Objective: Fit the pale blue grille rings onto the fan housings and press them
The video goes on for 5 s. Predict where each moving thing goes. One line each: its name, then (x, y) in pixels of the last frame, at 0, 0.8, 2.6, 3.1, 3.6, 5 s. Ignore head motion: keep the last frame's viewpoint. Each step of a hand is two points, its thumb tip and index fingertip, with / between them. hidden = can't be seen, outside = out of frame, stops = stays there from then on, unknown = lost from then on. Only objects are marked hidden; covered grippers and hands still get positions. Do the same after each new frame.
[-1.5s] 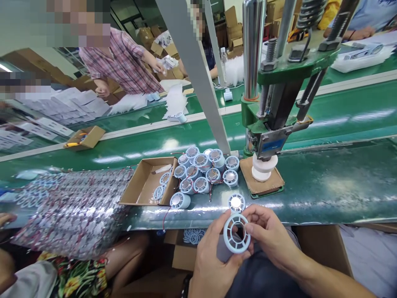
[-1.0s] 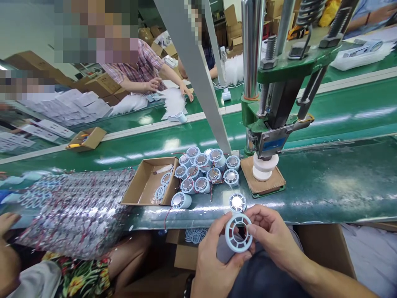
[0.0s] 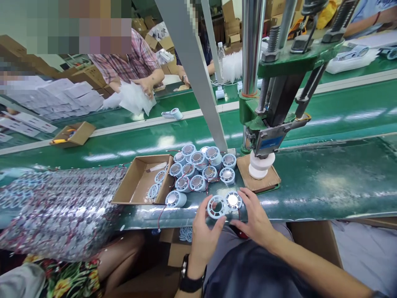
pale blue grille ring: (216, 207) (234, 202) (262, 158) (269, 161) hidden (309, 160)
pale blue fan housing with wires: (233, 202) (234, 205) (260, 167) (266, 165) hidden (306, 163)
press lever with red knob: (340, 21) (340, 21) outside hidden hidden outside
pale blue grille ring: hidden hidden hidden hidden (142, 188) (221, 238)
left hand: (222, 213)/(213, 198) (235, 210)/(230, 194) (254, 192)/(249, 171) (154, 179)/(152, 176) (144, 189)/(153, 180) (232, 264)/(204, 226)

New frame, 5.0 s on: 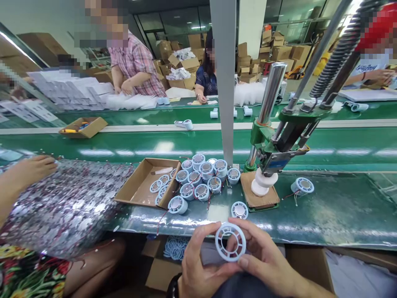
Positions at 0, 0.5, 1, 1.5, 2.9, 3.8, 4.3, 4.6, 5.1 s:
pale blue grille ring: (230, 242) (232, 248) (230, 251) (193, 261) (220, 259) (237, 271) (236, 264) (234, 269) (232, 276)
left hand: (240, 265)/(217, 228) (240, 276)/(209, 242) (242, 282)/(215, 235) (200, 273)/(185, 247) (210, 236)/(214, 255) (235, 239)/(233, 254) (228, 236)/(229, 251) (227, 240)/(228, 256) (221, 246)/(222, 261)
right hand: (239, 264)/(225, 222) (240, 253)/(226, 225) (238, 250)/(223, 226) (238, 220)/(235, 207) (222, 265)/(218, 242) (244, 266)/(232, 246) (240, 264)/(229, 246) (239, 269)/(228, 248) (236, 276)/(226, 254)

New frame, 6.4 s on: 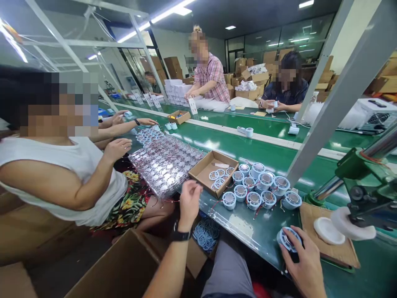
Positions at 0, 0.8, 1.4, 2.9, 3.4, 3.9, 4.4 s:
pale blue grille ring: (220, 172) (244, 213) (276, 259) (273, 259) (278, 264) (280, 269) (280, 269)
left hand: (199, 187)/(200, 186) (246, 204)/(241, 206) (293, 293)/(278, 230) (278, 280)/(272, 237) (290, 292)/(276, 238) (291, 297)/(278, 241) (285, 292)/(276, 246)
right hand: (282, 245)/(283, 232) (289, 248)/(285, 232) (305, 262)/(288, 248) (296, 277)/(285, 247) (301, 279)/(292, 250) (301, 278)/(294, 250) (299, 283)/(304, 262)

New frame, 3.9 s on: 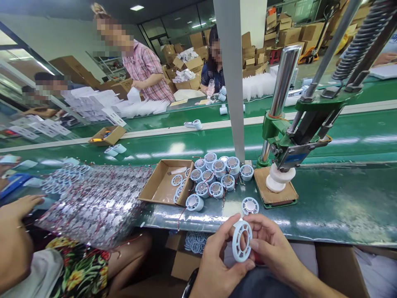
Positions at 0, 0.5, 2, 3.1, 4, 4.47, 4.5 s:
left hand: (251, 261)/(236, 216) (248, 258)/(237, 222) (249, 255)/(232, 213) (241, 254)/(228, 221) (242, 252)/(235, 223) (248, 255)/(239, 225) (249, 256)/(239, 225)
right hand: (250, 244)/(243, 221) (250, 248)/(248, 229) (250, 258)/(243, 217) (255, 246)/(245, 226) (256, 243)/(247, 224) (254, 229)/(246, 228) (254, 227)/(246, 229)

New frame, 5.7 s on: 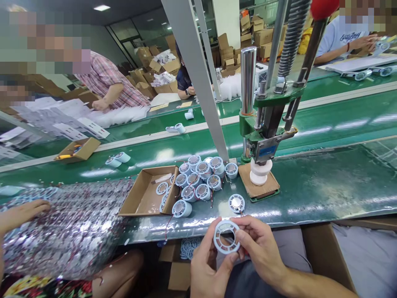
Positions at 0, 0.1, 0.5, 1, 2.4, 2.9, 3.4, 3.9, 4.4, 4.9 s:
pale blue grille ring: (162, 189) (162, 189) (162, 189) (162, 189) (162, 189) (169, 196) (181, 207) (224, 233) (219, 241) hidden
left hand: (234, 249)/(219, 221) (235, 249)/(220, 221) (234, 249)/(220, 218) (218, 242)/(219, 218) (133, 230)/(140, 227) (170, 183)/(168, 179) (179, 213)/(172, 194) (228, 253)/(210, 215) (223, 261)/(210, 227) (185, 235)/(182, 234)
right hand: (234, 229)/(226, 226) (235, 225)/(226, 227) (239, 221)/(227, 227) (236, 238)/(228, 225) (243, 213)/(239, 199) (240, 209)/(233, 205) (238, 211)/(232, 201) (226, 238)/(219, 216) (229, 240)/(221, 211) (245, 197)/(243, 186)

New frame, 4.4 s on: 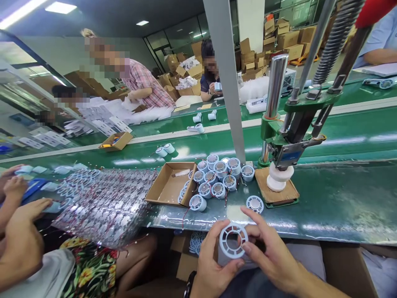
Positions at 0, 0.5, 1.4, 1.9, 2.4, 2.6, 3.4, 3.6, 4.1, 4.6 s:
stack of pale blue grille rings: (185, 191) (185, 191) (185, 184) (169, 176) (153, 173) (162, 185) (218, 236) (222, 238) (227, 245) (196, 272)
left hand: (236, 260)/(225, 225) (198, 229)/(194, 228) (193, 184)/(192, 180) (177, 171)/(175, 170) (164, 164)/(162, 165) (181, 176)/(169, 175) (217, 221)/(223, 218) (218, 223)/(228, 216) (215, 228)/(232, 215) (191, 251)/(207, 237)
right hand: (245, 239)/(238, 210) (262, 201)/(259, 190) (267, 201)/(263, 199) (272, 203)/(269, 201) (238, 219)/(230, 215) (210, 217)/(210, 190) (242, 234)/(218, 223) (247, 245)/(229, 222) (242, 259)/(230, 225) (217, 280)/(206, 249)

